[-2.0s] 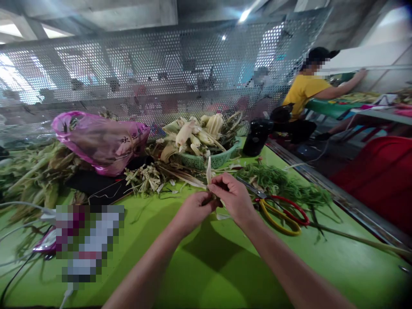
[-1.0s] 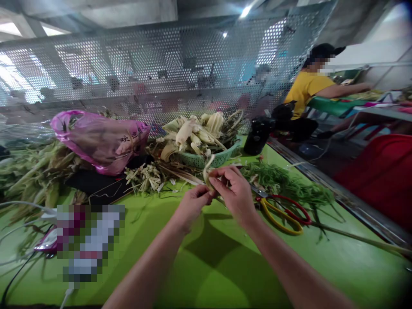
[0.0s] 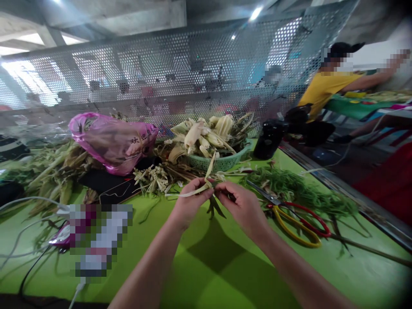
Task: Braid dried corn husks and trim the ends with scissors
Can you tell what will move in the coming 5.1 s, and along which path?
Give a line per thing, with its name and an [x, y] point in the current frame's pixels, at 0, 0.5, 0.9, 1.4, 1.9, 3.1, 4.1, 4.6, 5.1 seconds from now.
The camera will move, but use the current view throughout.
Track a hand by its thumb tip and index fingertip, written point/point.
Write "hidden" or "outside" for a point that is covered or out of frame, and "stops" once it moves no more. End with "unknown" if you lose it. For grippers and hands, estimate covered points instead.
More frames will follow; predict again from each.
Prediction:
pale corn husk braid: [210, 186] [209, 188] [208, 187] [219, 192] [215, 191] [219, 195] [227, 184] [222, 188] [221, 182]
left hand: [216, 189]/[214, 183] [213, 187]/[211, 183] [208, 183]/[209, 180] [217, 190]/[214, 187] [212, 184]/[211, 188] [227, 204]/[225, 205] unknown
right hand: [218, 193]/[214, 193] [216, 197]/[217, 202] [214, 198]/[215, 203] [221, 187]/[223, 192] [224, 185]/[221, 186] [221, 189]/[221, 192] [212, 201]/[208, 204] [225, 187]/[224, 190] [216, 200]/[209, 200]

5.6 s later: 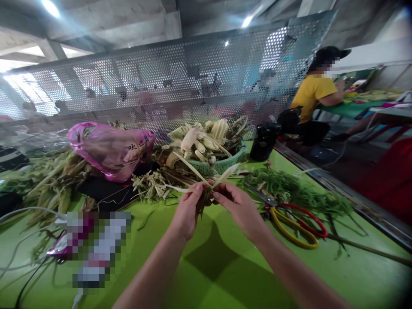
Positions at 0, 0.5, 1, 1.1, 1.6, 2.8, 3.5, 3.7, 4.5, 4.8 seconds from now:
pale corn husk braid: [208, 188] [206, 190] [210, 193] [210, 193] [208, 192] [217, 191] stops
left hand: [203, 185]/[210, 185] [200, 185]/[204, 188] [213, 195]/[209, 191] [211, 194]/[208, 192] [205, 196]/[206, 192] [208, 197]/[211, 189] [210, 192]/[215, 197] [209, 189]/[213, 195] [211, 189]/[212, 198] [214, 191]/[212, 200]
right hand: [213, 192]/[213, 193] [213, 193]/[213, 197] [217, 193]/[216, 196] [217, 194]/[215, 197] [215, 196]/[213, 198] [223, 186]/[223, 189] [216, 190]/[214, 189] [216, 190]/[214, 191] [220, 189]/[220, 192] [220, 188]/[219, 190]

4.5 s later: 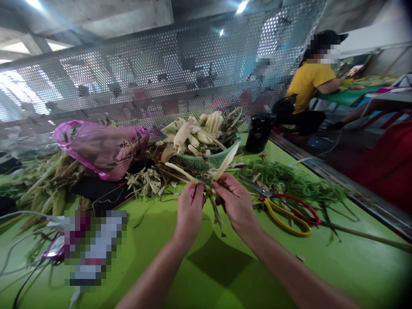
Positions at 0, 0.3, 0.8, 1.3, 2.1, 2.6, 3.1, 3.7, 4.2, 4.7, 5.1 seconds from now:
pale corn husk braid: [209, 187] [210, 185] [200, 183] [197, 187] [203, 187] [204, 187] [204, 187] [206, 185] [207, 188] [200, 188] [201, 188]
left hand: [204, 183]/[206, 192] [207, 185]/[206, 194] [196, 181]/[197, 184] [195, 181]/[191, 191] [202, 191]/[201, 190] [201, 191]/[201, 190] [202, 189]/[201, 190] [205, 187]/[205, 185] [208, 190]/[207, 191] [203, 185]/[201, 189] [207, 189]/[205, 193]
right hand: [213, 182]/[213, 185] [213, 181]/[212, 184] [203, 192]/[206, 197] [204, 195]/[206, 199] [210, 190]/[208, 189] [210, 189]/[208, 188] [211, 190]/[208, 189] [209, 187]/[206, 184] [209, 186]/[211, 188] [205, 192]/[207, 192] [205, 190]/[204, 189]

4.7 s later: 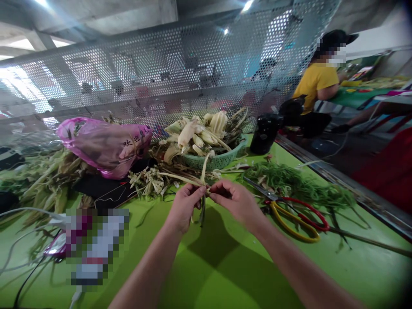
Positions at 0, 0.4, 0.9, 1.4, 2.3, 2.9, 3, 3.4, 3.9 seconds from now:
pale corn husk braid: [204, 189] [206, 189] [197, 188] [196, 187] [209, 191] [199, 188] [201, 187] [212, 190] [206, 187]
left hand: [207, 187]/[206, 190] [212, 191]/[209, 194] [200, 183]/[196, 184] [202, 186]/[197, 186] [210, 190]/[208, 190] [203, 190]/[203, 192] [204, 192]/[204, 194] [215, 198]/[215, 202] [206, 192]/[209, 192]
right hand: [210, 193]/[211, 193] [210, 192]/[209, 190] [207, 200]/[200, 199] [198, 212]/[192, 214] [216, 185]/[217, 188] [210, 198]/[205, 191] [208, 201]/[203, 189] [215, 188]/[214, 188] [214, 186]/[212, 186]

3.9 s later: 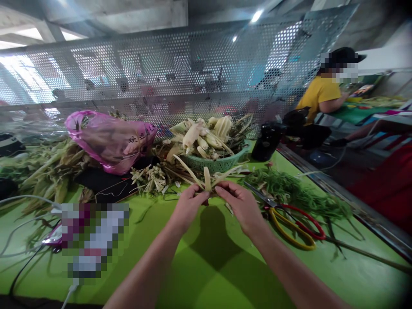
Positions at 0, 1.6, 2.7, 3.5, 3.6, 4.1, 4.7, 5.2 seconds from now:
pale corn husk braid: [209, 189] [211, 198] [206, 199] [202, 202] [204, 200] [203, 198] [212, 193] [210, 199]
left hand: [209, 193]/[211, 193] [214, 204]/[213, 209] [207, 208]/[211, 202] [211, 211]/[209, 212] [212, 209]/[211, 209] [215, 208]/[216, 205] [215, 199]/[214, 198] [218, 208]/[219, 212]
right hand: [217, 188]/[215, 188] [219, 198]/[214, 195] [215, 198]/[213, 201] [210, 204]/[203, 199] [212, 202]/[206, 196] [212, 199]/[209, 193] [224, 187]/[218, 185] [214, 196]/[212, 194]

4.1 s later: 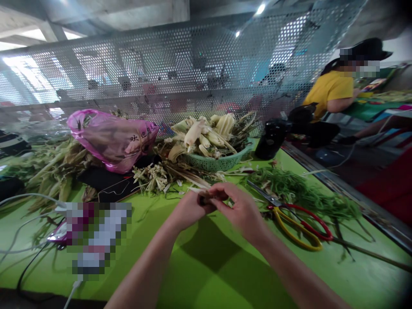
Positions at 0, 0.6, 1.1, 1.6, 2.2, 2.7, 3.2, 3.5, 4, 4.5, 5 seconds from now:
pale corn husk braid: [205, 197] [214, 192] [212, 198] [219, 191] [212, 187] [223, 191] [221, 201] [226, 197] [220, 195] [218, 195] [207, 190]
left hand: [217, 207]/[218, 205] [217, 198]/[216, 197] [221, 208]/[221, 211] [222, 199]/[220, 198] [210, 187]/[208, 191] [220, 197]/[222, 198] [222, 208]/[227, 210] [225, 211]/[230, 213] [221, 196]/[222, 202] [218, 191]/[219, 203] [205, 181]/[209, 193]
right hand: [214, 198]/[211, 192] [226, 186]/[220, 184] [216, 195]/[214, 193] [234, 180]/[234, 172] [225, 186]/[226, 190] [229, 181]/[231, 188] [219, 192]/[220, 193] [223, 186]/[221, 185] [222, 187]/[222, 184] [229, 181]/[230, 173] [221, 187]/[224, 192]

